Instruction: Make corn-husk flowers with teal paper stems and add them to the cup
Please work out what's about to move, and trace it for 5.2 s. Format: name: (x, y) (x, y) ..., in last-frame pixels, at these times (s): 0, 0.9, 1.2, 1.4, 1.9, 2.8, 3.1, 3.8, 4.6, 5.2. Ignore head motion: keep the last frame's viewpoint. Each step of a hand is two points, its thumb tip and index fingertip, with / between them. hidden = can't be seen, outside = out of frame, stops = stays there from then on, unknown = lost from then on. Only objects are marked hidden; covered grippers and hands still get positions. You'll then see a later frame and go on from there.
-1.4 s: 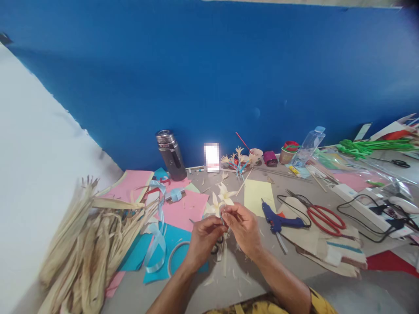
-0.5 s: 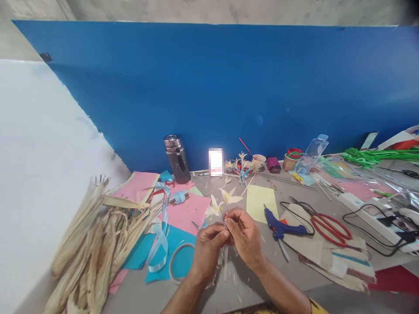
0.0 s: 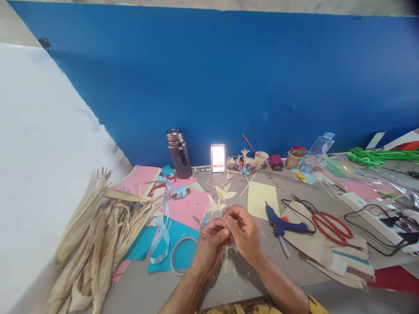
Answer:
corn-husk flower sprig with wire stems: (222, 208) (211, 218) (211, 221) (214, 219) (214, 214) (217, 221) (221, 221) (220, 229) (225, 230) (227, 232)
left hand: (230, 230)/(227, 229) (222, 229)/(218, 230) (222, 232)/(217, 232) (225, 230)/(219, 232) (223, 230)/(217, 232) (227, 242)/(223, 240) (228, 244)/(223, 243) (225, 246)/(220, 246) (227, 258)/(226, 251) (231, 260)/(229, 260)
right hand: (227, 218)/(225, 219) (225, 226)/(221, 225) (229, 234)/(227, 235) (231, 233)/(229, 236) (228, 235)/(227, 236) (225, 232)/(223, 232) (223, 237)/(222, 240) (220, 241)/(218, 242) (220, 250)/(227, 257) (225, 247)/(230, 255)

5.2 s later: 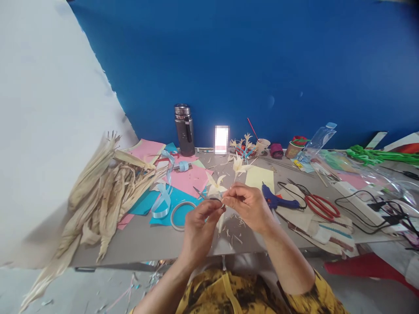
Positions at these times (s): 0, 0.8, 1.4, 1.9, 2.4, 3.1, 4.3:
corn-husk flower sprig with wire stems: (225, 188) (233, 182) (235, 181) (237, 189) (233, 190) (237, 192) (230, 192)
left hand: (226, 209)/(224, 210) (229, 207)/(228, 214) (229, 208)/(228, 210) (234, 217)/(233, 223) (233, 214)/(232, 219) (232, 217)/(236, 225) (230, 202)/(225, 203)
right hand: (222, 197)/(226, 206) (227, 195)/(231, 203) (231, 193)/(232, 199) (234, 200)/(238, 209) (237, 200)/(239, 208) (235, 205)/(237, 213) (225, 206)/(223, 208)

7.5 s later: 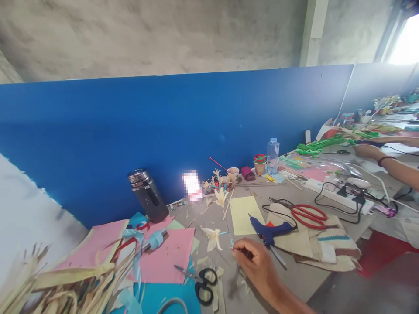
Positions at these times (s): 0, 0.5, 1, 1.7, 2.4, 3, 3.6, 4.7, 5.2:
corn-husk flower sprig with wire stems: (223, 226) (227, 225) (229, 236) (217, 254) (216, 248) (213, 246) (214, 241) (211, 239) (211, 239)
light blue ribbon: (131, 283) (131, 283) (131, 283) (131, 283) (138, 242) (141, 254) stops
thin tape roll: (172, 307) (172, 307) (172, 307) (172, 307) (172, 307) outside (143, 298) (139, 302) (139, 302)
teal paper sheet: (167, 297) (167, 297) (167, 297) (167, 297) (167, 297) (167, 297) (167, 297) outside outside
right hand: (236, 251)/(235, 258) (235, 252)/(235, 261) (238, 271)/(242, 279) (238, 274)/(242, 283) (235, 269)/(238, 277) (234, 265)/(233, 271) (233, 253)/(228, 251) (219, 304)/(219, 312) unknown

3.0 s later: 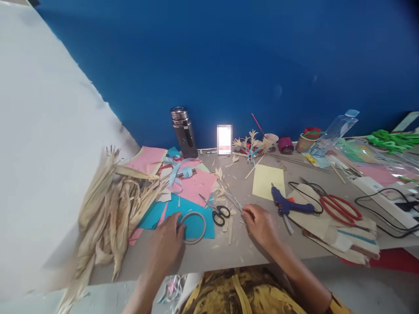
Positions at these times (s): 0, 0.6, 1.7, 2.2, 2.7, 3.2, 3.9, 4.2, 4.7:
thin tape roll: (192, 227) (178, 203) (175, 205) stops
black-handled scissors: (217, 212) (217, 212) (217, 212) (217, 212) (217, 212) (215, 210) (239, 227) (241, 224) (226, 228)
left hand: (180, 224)/(182, 215) (167, 213)/(165, 208) (167, 234)/(158, 234) unknown
right hand: (245, 212)/(243, 215) (249, 204)/(244, 201) (229, 229)/(228, 232) unknown

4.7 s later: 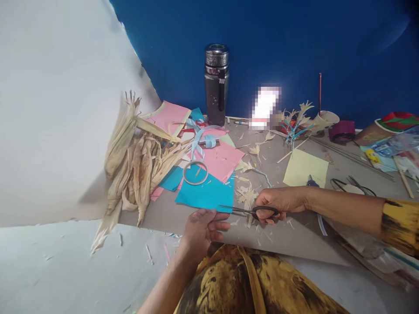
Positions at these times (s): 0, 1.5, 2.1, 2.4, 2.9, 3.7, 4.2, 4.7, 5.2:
black-handled scissors: (252, 212) (235, 210) (228, 207) (227, 206) (220, 205) (210, 202) (204, 199) (227, 201) (224, 201)
teal paper sheet: (206, 192) (207, 191) (206, 192) (206, 191) (202, 191) (196, 189) (193, 188) (199, 195) (199, 195)
teal paper strip: hidden hidden hidden (213, 205) (208, 204) (199, 206) (204, 223) (186, 214) (226, 220)
left hand: (216, 210)/(218, 214) (216, 210)/(221, 218) (205, 206)/(205, 214) (203, 206)/(205, 215) (200, 206)/(202, 216) (199, 211)/(199, 222) (205, 223)/(201, 237) (187, 213)/(184, 222) (223, 211)/(220, 227)
right hand: (257, 220)/(268, 224) (237, 218)/(247, 220) (228, 213)/(241, 216) (225, 213)/(236, 217) (218, 214)/(230, 216) (211, 210)/(219, 213) (202, 204)/(215, 211) (233, 212)/(239, 206) (236, 202)/(233, 206)

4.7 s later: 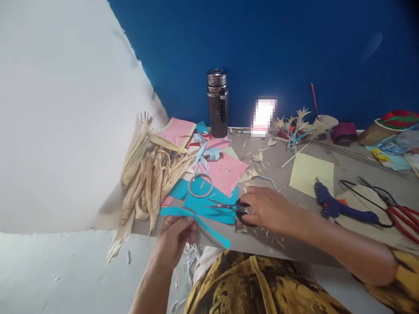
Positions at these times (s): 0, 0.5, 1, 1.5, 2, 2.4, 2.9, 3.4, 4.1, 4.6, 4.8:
corn-husk flower sprig with wire stems: (259, 173) (259, 173) (259, 173) (260, 169) (258, 171) (255, 162) (262, 162) (267, 160) (264, 156) (266, 156) (265, 159)
black-handled scissors: (235, 208) (232, 207) (224, 206) stops
teal paper strip: (196, 220) (235, 225) (303, 240) (317, 219) (280, 180) (286, 174) (290, 180) (291, 179) (293, 178) (289, 172) (285, 170)
left hand: (197, 218)/(195, 227) (232, 216)/(229, 232) (286, 239)/(289, 249) (276, 186)/(273, 194) (270, 188)/(271, 196) (275, 174)/(270, 177) (279, 173)/(273, 176) (283, 177)/(280, 180) (280, 174)/(272, 176) (282, 176)/(273, 178) (285, 178)/(278, 180)
right hand: (241, 218)/(247, 212) (243, 206)/(241, 211) (296, 216)/(294, 222) (310, 192)/(306, 197) (277, 185)/(277, 176) (274, 178)/(275, 171) (284, 161)/(275, 169) (278, 163)/(277, 167) (290, 160)/(275, 165) (298, 157)/(275, 168) (287, 160)/(278, 169)

